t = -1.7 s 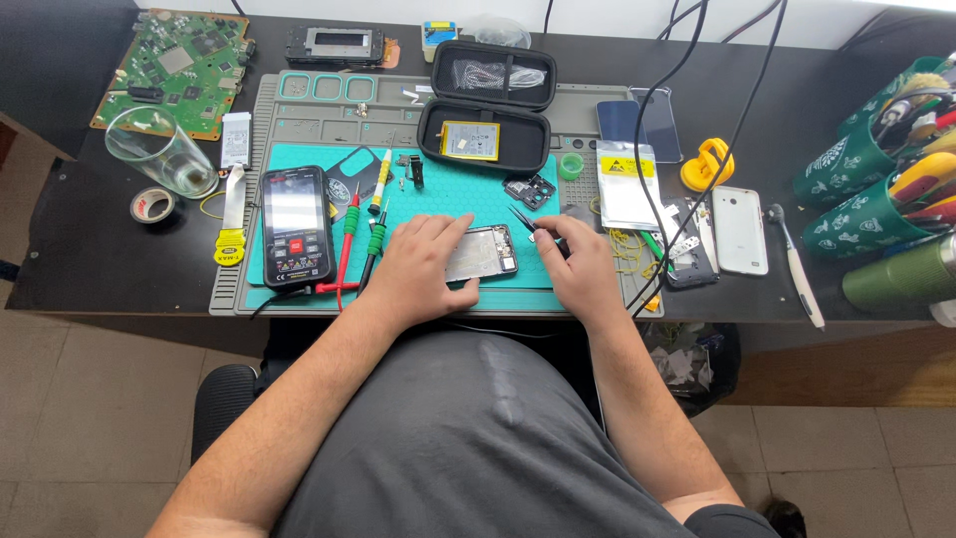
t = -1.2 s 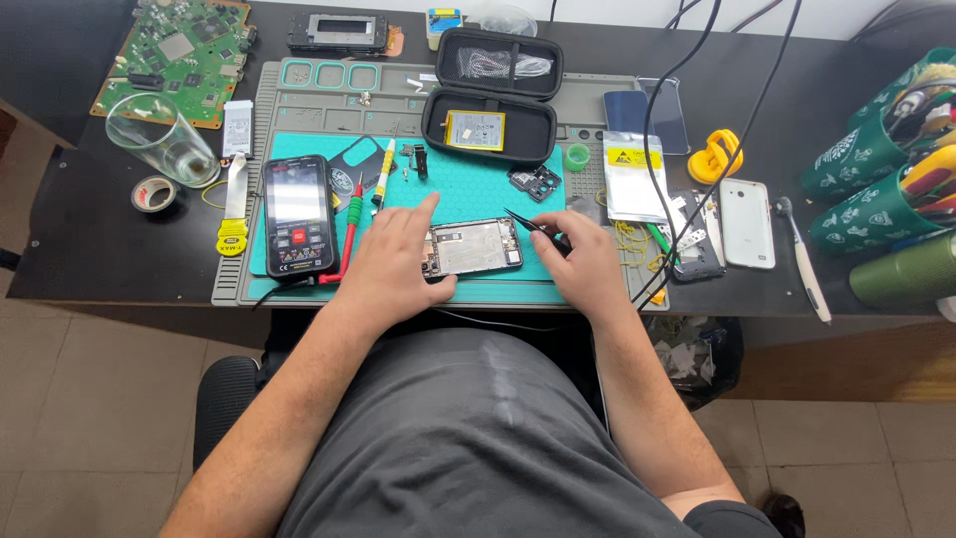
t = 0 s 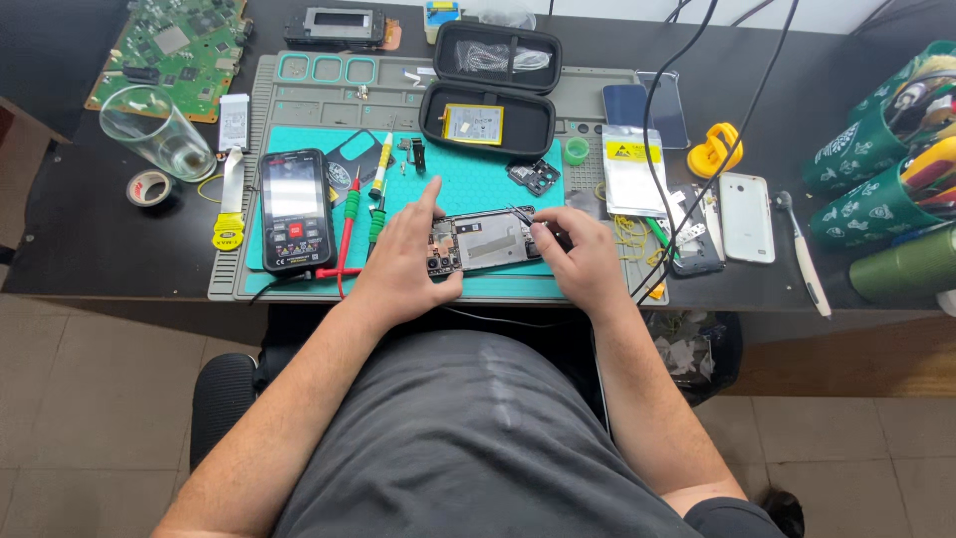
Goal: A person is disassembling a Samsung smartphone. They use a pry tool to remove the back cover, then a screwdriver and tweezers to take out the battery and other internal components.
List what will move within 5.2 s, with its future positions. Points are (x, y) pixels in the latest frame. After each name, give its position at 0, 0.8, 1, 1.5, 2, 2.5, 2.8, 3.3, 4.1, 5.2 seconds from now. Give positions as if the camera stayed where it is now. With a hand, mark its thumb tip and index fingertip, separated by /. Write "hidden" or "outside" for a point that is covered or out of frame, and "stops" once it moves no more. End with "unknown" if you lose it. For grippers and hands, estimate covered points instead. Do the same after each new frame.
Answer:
black tweezers: (541, 226) (534, 235) (533, 236) (532, 236) (539, 225) (564, 214) (552, 226) (556, 218) (571, 213) (567, 211)
left hand: (452, 280)/(437, 181) (445, 278)/(452, 191) (446, 277)/(451, 191) (456, 276)/(452, 190) (459, 279)/(455, 196) (464, 271)/(456, 215) (458, 243)/(460, 231) (443, 226)/(445, 203) (463, 273)/(447, 205) (466, 268)/(441, 208)
right hand: (535, 226)/(531, 219) (525, 233)/(524, 230) (521, 235)/(522, 231) (522, 239)/(523, 232) (535, 229)/(532, 216) (548, 219)/(554, 204) (533, 234)/(529, 214) (549, 223)/(547, 199) (567, 218)/(563, 204) (559, 216)/(549, 206)

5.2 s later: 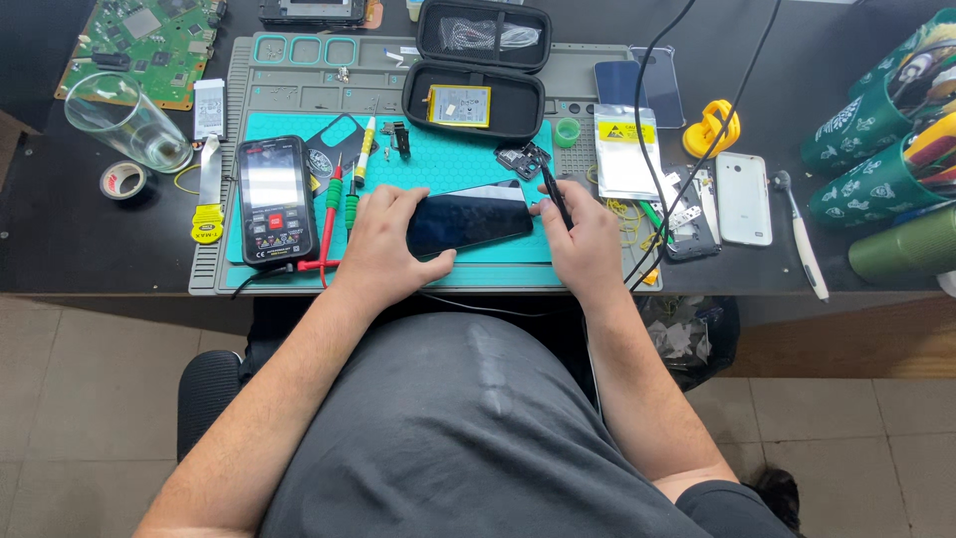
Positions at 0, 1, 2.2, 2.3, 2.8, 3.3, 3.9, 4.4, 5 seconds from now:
black tweezers: (556, 196) (543, 197) (530, 199) (530, 199) (533, 198) (536, 199) (536, 200) (554, 188) (558, 188)
right hand: (547, 201)/(537, 191) (514, 222)/(534, 203) (510, 230)/(531, 203) (512, 230)/(531, 204) (505, 231)/(532, 200) (511, 229)/(534, 200) (518, 220)/(536, 201) (554, 190)/(547, 188) (564, 199)/(566, 168)

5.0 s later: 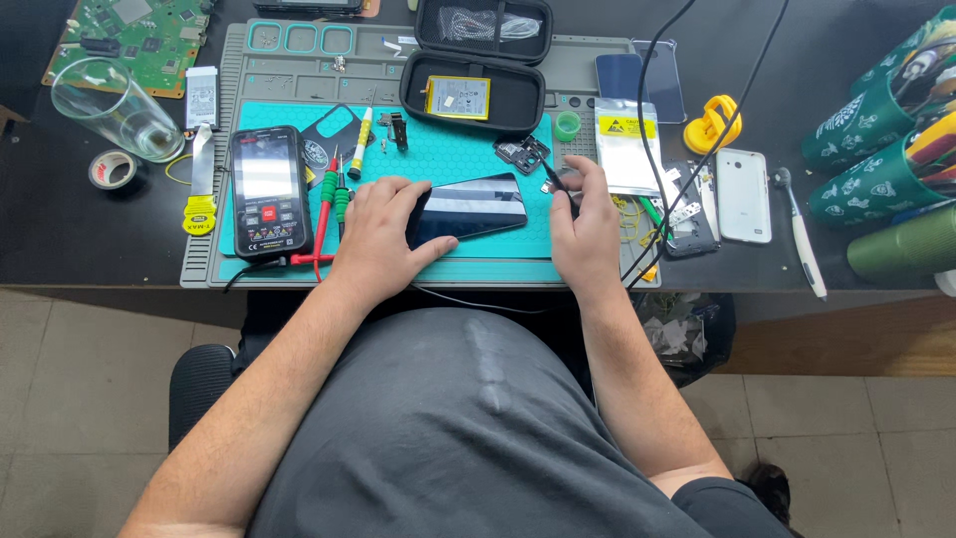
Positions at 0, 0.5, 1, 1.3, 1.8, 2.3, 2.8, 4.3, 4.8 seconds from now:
left hand: (448, 242)/(427, 187) (451, 243)/(425, 184) (431, 227)/(420, 176) stops
right hand: (564, 193)/(566, 162) (558, 198)/(554, 174) (557, 204)/(546, 184) (558, 201)/(549, 183) (558, 201)/(548, 185) (568, 193)/(559, 176) stops

